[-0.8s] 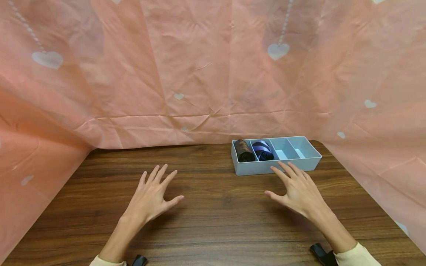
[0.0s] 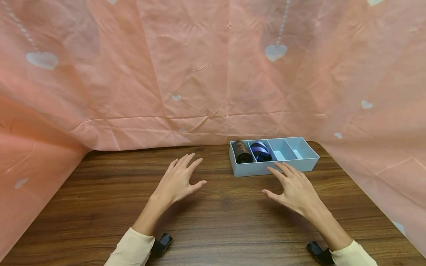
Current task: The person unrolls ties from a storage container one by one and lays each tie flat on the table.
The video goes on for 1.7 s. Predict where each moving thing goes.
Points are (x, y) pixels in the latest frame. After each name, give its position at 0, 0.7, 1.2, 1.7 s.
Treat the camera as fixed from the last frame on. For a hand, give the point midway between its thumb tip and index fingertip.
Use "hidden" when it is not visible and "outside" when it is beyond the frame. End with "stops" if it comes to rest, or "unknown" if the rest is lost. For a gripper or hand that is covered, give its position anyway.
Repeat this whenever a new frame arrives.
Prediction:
left hand: (208, 170) (232, 157) (242, 153) (243, 151)
right hand: (269, 179) (268, 174) (304, 149) (316, 150)

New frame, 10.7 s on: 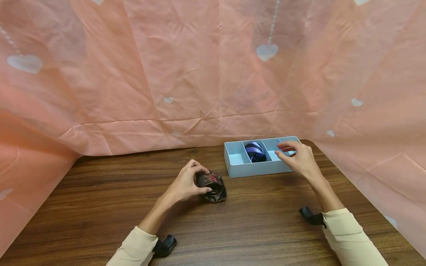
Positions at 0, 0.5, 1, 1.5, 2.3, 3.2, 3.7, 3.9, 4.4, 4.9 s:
brown floral patterned tie: (212, 185) (213, 191) (214, 191) (215, 192) (215, 194) (215, 196) stops
left hand: (214, 182) (212, 187) (215, 187) (217, 187) (210, 191) (212, 190) (211, 186) (210, 181) (210, 180) (206, 180)
right hand: (280, 149) (241, 171) (224, 183) (228, 184) (235, 188) (243, 191) stops

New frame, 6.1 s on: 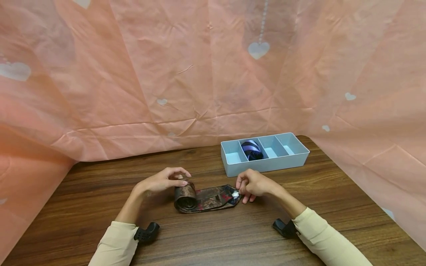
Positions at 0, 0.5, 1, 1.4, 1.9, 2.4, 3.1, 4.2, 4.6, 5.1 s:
brown floral patterned tie: (204, 199) (201, 200) (200, 200) (200, 200) (200, 200) (200, 200) (199, 200) (192, 200) stops
left hand: (192, 180) (185, 184) (190, 184) (191, 184) (190, 184) (187, 183) (186, 184) (162, 188) (154, 193) (155, 196)

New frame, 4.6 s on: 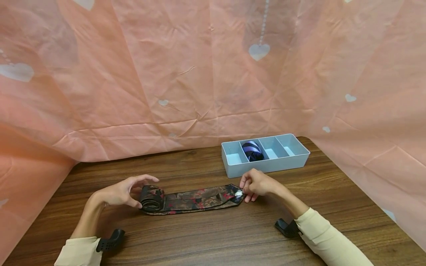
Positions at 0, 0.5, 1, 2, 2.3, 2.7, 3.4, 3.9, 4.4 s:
brown floral patterned tie: (190, 201) (189, 201) (189, 201) (188, 201) (188, 201) (187, 201) (185, 201) (184, 202) (181, 202)
left hand: (155, 193) (156, 196) (163, 194) (162, 192) (161, 190) (159, 189) (150, 188) (144, 189) (140, 196)

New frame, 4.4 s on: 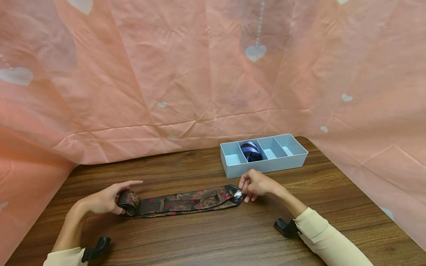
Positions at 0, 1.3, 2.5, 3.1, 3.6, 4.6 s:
brown floral patterned tie: (180, 202) (177, 203) (174, 203) (173, 204) (186, 200) (219, 196)
left hand: (139, 197) (138, 193) (118, 201) (118, 197) (124, 184) (159, 186)
right hand: (246, 190) (247, 190) (251, 188) (252, 186) (268, 175) (300, 174)

